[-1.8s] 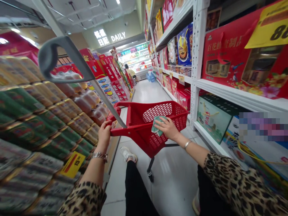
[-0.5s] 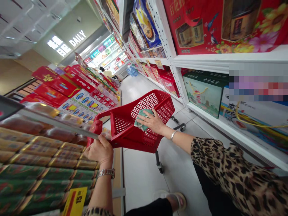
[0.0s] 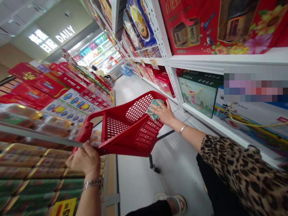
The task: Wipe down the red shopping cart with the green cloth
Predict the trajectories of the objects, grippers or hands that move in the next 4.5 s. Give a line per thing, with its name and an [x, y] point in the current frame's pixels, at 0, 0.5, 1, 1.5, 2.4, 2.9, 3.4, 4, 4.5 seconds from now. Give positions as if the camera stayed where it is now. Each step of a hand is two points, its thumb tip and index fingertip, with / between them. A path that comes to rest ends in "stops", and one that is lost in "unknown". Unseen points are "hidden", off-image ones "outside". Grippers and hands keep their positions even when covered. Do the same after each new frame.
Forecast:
green cloth: [154, 109] [162, 104] [142, 120] [117, 141] [161, 109] [165, 105] [146, 121] [129, 147] [141, 135]
left hand: [85, 145]/[92, 149] [86, 141]/[91, 146] [86, 144]/[93, 148] [88, 146]/[92, 150] [86, 142]/[84, 151] [86, 139]/[85, 147] [88, 141]/[90, 149] [89, 143]/[89, 151] [90, 143]/[88, 151]
right hand: [158, 111]/[148, 110] [163, 106]/[156, 103] [142, 124]/[135, 120] [119, 146]/[108, 145] [162, 111]/[154, 109] [167, 108]/[159, 104] [147, 125]/[140, 123] [131, 155]/[127, 156] [144, 140]/[140, 142]

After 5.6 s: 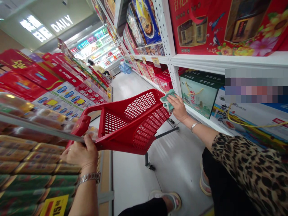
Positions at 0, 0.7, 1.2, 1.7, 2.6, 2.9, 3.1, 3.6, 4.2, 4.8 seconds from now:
green cloth: [168, 100] [131, 128] [121, 137] [154, 116] [138, 138] [137, 139] [146, 132] [162, 116] [147, 122] [155, 116]
left hand: [86, 137]/[86, 145] [87, 138]/[89, 146] [84, 143]/[82, 153] [80, 142]/[78, 151] [85, 135]/[81, 144] [85, 137]/[81, 146] [84, 138]/[81, 147] [84, 137]/[81, 146] [84, 137]/[80, 147] [81, 142]/[76, 152]
right hand: [172, 105]/[165, 100] [130, 134]/[124, 131] [118, 141]/[112, 137] [151, 117]/[148, 117] [140, 146]/[135, 146] [139, 146]/[137, 147] [148, 138]/[143, 139] [164, 121]/[160, 123] [149, 128]/[141, 128] [158, 116]/[151, 112]

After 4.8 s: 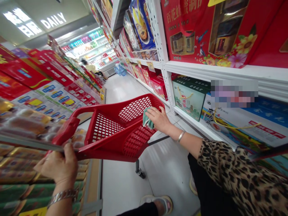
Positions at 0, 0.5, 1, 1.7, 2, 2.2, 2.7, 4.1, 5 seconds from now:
red shopping cart: [121, 129] [120, 128] [118, 127] [115, 129] [115, 128] [116, 124] [118, 125] [111, 131] [119, 143]
green cloth: [148, 118] [156, 117] [136, 152] [145, 129] [143, 131] [134, 156] [142, 143] [149, 141] [139, 139]
left hand: [69, 145]/[63, 156] [67, 142]/[64, 150] [102, 135]/[103, 139] [115, 150]/[99, 142] [118, 146]/[100, 140] [118, 145]/[102, 137] [115, 146]/[102, 136] [104, 156]/[95, 144] [101, 172]/[92, 155]
right hand: [151, 119]/[144, 115] [159, 116]/[156, 115] [139, 151]/[133, 148] [147, 128]/[140, 128] [145, 132]/[139, 131] [137, 160]/[130, 163] [144, 147]/[140, 151] [152, 147]/[150, 150] [140, 142]/[135, 144]

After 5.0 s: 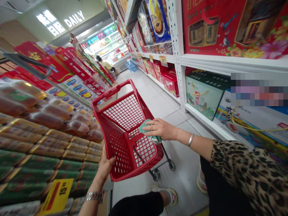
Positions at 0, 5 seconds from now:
red shopping cart: [130, 133] [146, 112]
green cloth: [149, 131] [163, 126]
left hand: [114, 157]/[107, 141] [125, 138]/[125, 139]
right hand: [150, 134]/[145, 135] [162, 130]/[160, 130]

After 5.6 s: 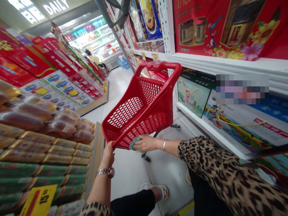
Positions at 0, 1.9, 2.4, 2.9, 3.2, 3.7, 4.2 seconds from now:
red shopping cart: [140, 111] hidden [130, 120] [130, 119] [130, 118] [130, 119] [132, 118]
green cloth: [135, 143] [161, 89] [161, 89] [141, 118] [133, 127] [145, 111] [149, 104]
right hand: [138, 148]/[139, 149] [162, 90]/[157, 88] [166, 95]/[158, 88] [145, 121]/[139, 121] [137, 132]/[131, 132] [148, 115]/[142, 115] [151, 107]/[145, 104]

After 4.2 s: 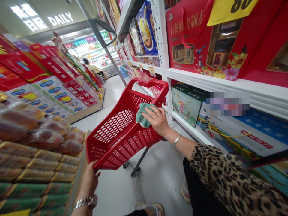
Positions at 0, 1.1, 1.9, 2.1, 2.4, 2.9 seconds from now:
red shopping cart: [128, 128] hidden [130, 126] [130, 126] [131, 126] [133, 124]
green cloth: [145, 115] [143, 113] [141, 117] [142, 117] [141, 115] [124, 138]
right hand: [147, 117]/[141, 114] [140, 120]/[138, 118] [144, 118]/[137, 113] [145, 117]/[138, 113] [143, 118]/[135, 113] [122, 143]/[119, 142]

